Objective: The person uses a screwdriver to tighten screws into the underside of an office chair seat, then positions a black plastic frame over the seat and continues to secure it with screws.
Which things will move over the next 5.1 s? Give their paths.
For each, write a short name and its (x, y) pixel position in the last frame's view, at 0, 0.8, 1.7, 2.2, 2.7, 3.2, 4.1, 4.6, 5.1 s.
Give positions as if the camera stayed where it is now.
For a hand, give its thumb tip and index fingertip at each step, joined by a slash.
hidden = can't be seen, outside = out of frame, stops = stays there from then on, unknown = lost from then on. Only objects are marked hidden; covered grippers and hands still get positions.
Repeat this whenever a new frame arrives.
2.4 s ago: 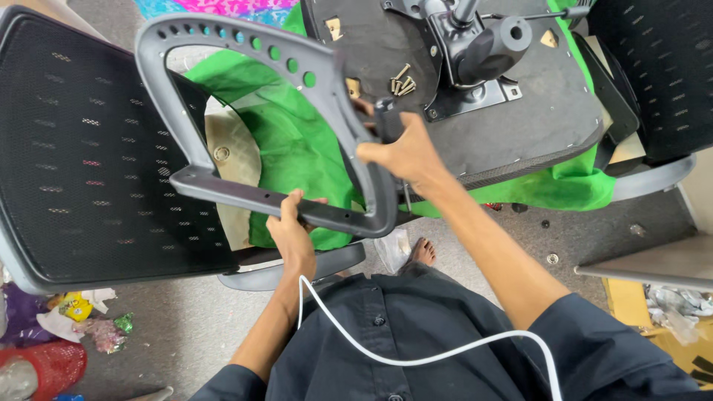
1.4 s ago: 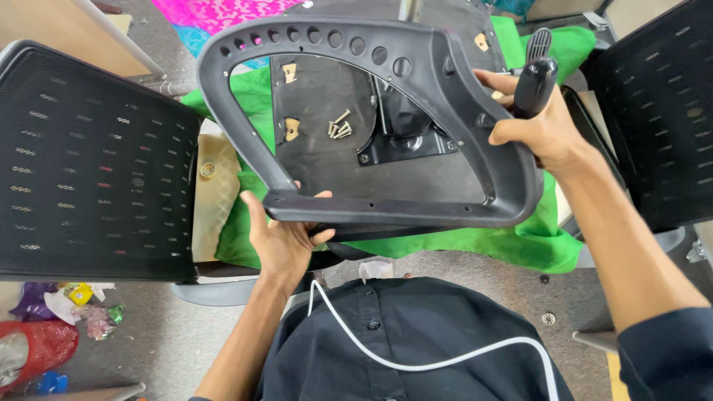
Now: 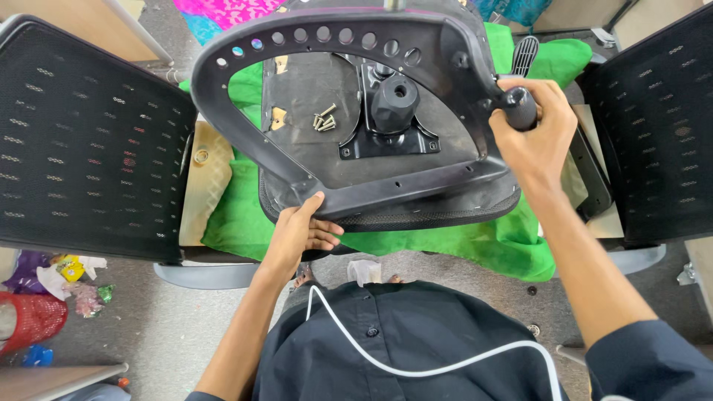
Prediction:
black plastic armrest frame: (334, 42) (331, 42) (330, 41) (312, 40) (315, 42) stops
black-handled screwdriver: (516, 107) (388, 176) (339, 227) (330, 224) (330, 223) (326, 221) (329, 230) (329, 220) (346, 222)
left hand: (317, 194)/(332, 214) (292, 182)/(308, 210) (280, 171)/(283, 198) (274, 156)/(279, 159) (280, 159)/(281, 163) (281, 158)/(281, 163) (283, 159)/(280, 162) (282, 159)/(281, 155) (284, 160)/(282, 152)
right hand: (503, 113)/(505, 90) (350, 168)/(355, 172) (341, 248)/(351, 216) (331, 245)/(345, 215) (332, 245)/(344, 215) (326, 239)/(340, 210) (335, 232)/(331, 237) (326, 233)/(340, 208) (346, 222)/(349, 219)

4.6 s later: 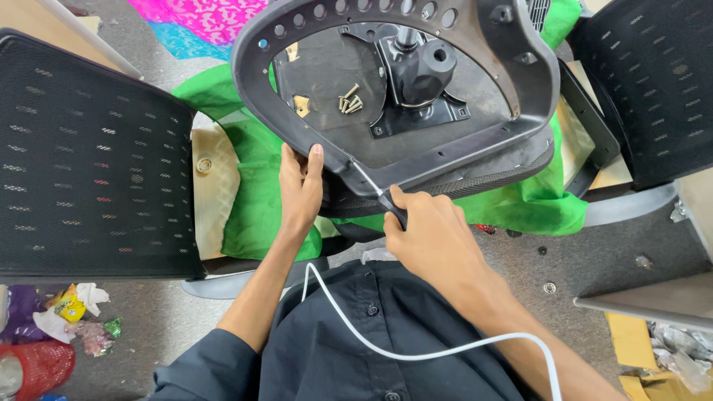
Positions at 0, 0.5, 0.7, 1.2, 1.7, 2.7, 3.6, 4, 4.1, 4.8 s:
black-handled screwdriver: (385, 199) (402, 200) (402, 195) (390, 197) (395, 192) (390, 199) (398, 195) (404, 200) (409, 197) (410, 189)
left hand: (317, 147)/(312, 144) (319, 149)/(313, 141) (318, 148)/(313, 139) (317, 145)/(313, 145) (320, 145)/(313, 141) (341, 162)/(341, 141) (344, 165)/(343, 143) stops
right hand: (387, 213)/(394, 186) (407, 198)/(401, 197) (431, 189)/(405, 204) (398, 214)/(392, 200) (390, 203)/(398, 170) (392, 220)/(395, 186) (413, 204)/(402, 191) (408, 223)/(407, 192) (410, 213)/(414, 183) (410, 203)/(428, 164)

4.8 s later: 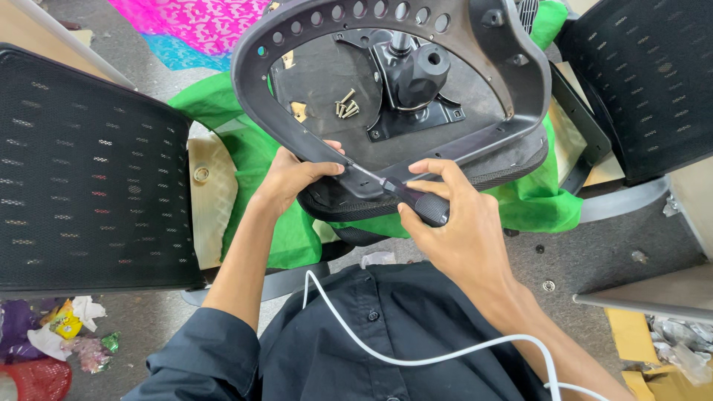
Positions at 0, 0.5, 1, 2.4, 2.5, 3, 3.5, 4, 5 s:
right hand: (403, 207)/(418, 167) (407, 191)/(416, 167) (398, 202)/(405, 162) (395, 202)/(400, 174) (391, 205)/(399, 178) (396, 199)/(411, 171) (393, 190)/(412, 174) (389, 200)/(404, 179) (395, 193)/(404, 176)

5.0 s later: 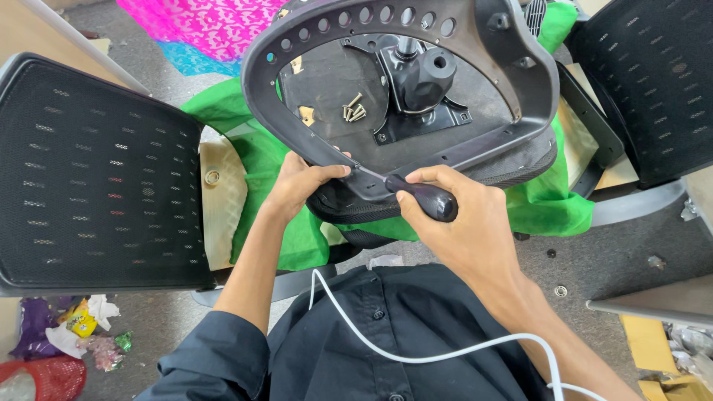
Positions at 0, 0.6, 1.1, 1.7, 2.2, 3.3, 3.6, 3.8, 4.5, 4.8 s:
black plastic armrest frame: (355, 25) (351, 26) (363, 27) (363, 27) (363, 27) (338, 38) (347, 37) (350, 36) stops
black-handled screwdriver: (408, 189) (416, 188) (437, 179) (455, 178) (464, 168) (396, 174) (374, 176) stops
small dark screw: hidden (355, 165) (362, 150) (375, 148) (388, 144) (319, 150) (302, 145) stops
left hand: (345, 172)/(344, 157) (342, 173)/(305, 143) (349, 162)/(343, 153) (365, 147)/(370, 137) (387, 162)/(384, 144) (300, 164)/(272, 174) (307, 158)/(295, 142) (310, 157)/(300, 142) stops
right hand: (401, 197)/(411, 180) (415, 201)/(420, 184) (438, 191)/(444, 174) (454, 189)/(461, 173) (466, 179)/(473, 162) (399, 188)/(405, 168) (376, 188)/(381, 165) stops

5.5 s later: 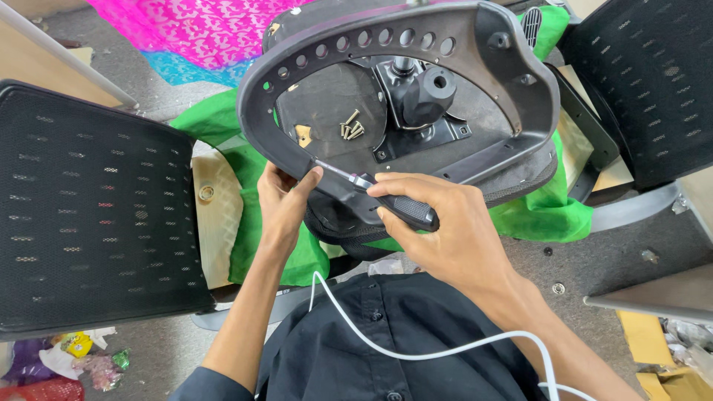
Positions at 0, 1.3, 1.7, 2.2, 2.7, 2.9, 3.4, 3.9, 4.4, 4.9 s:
black plastic armrest frame: (353, 48) (352, 50) (349, 50) (351, 55) (334, 58) (353, 51) (355, 48) (334, 54) stops
right hand: (384, 216)/(376, 191) (378, 221)/(369, 197) (385, 196)/(387, 171) (386, 205)/(387, 181) (384, 208)/(385, 183) (382, 211)/(383, 183) (392, 188)/(390, 167) (381, 218)/(378, 189) (381, 207)/(380, 179) (375, 219)/(379, 160)

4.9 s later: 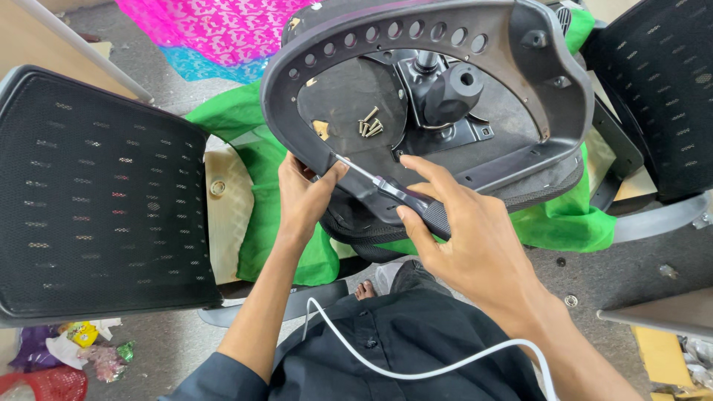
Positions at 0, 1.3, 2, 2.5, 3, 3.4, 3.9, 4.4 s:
right hand: (401, 216)/(408, 154) (398, 208)/(400, 181) (411, 187)/(410, 176) (402, 197)/(404, 161) (406, 194)/(412, 149) (400, 200)/(418, 135) (395, 206)/(410, 161) (392, 209)/(412, 162)

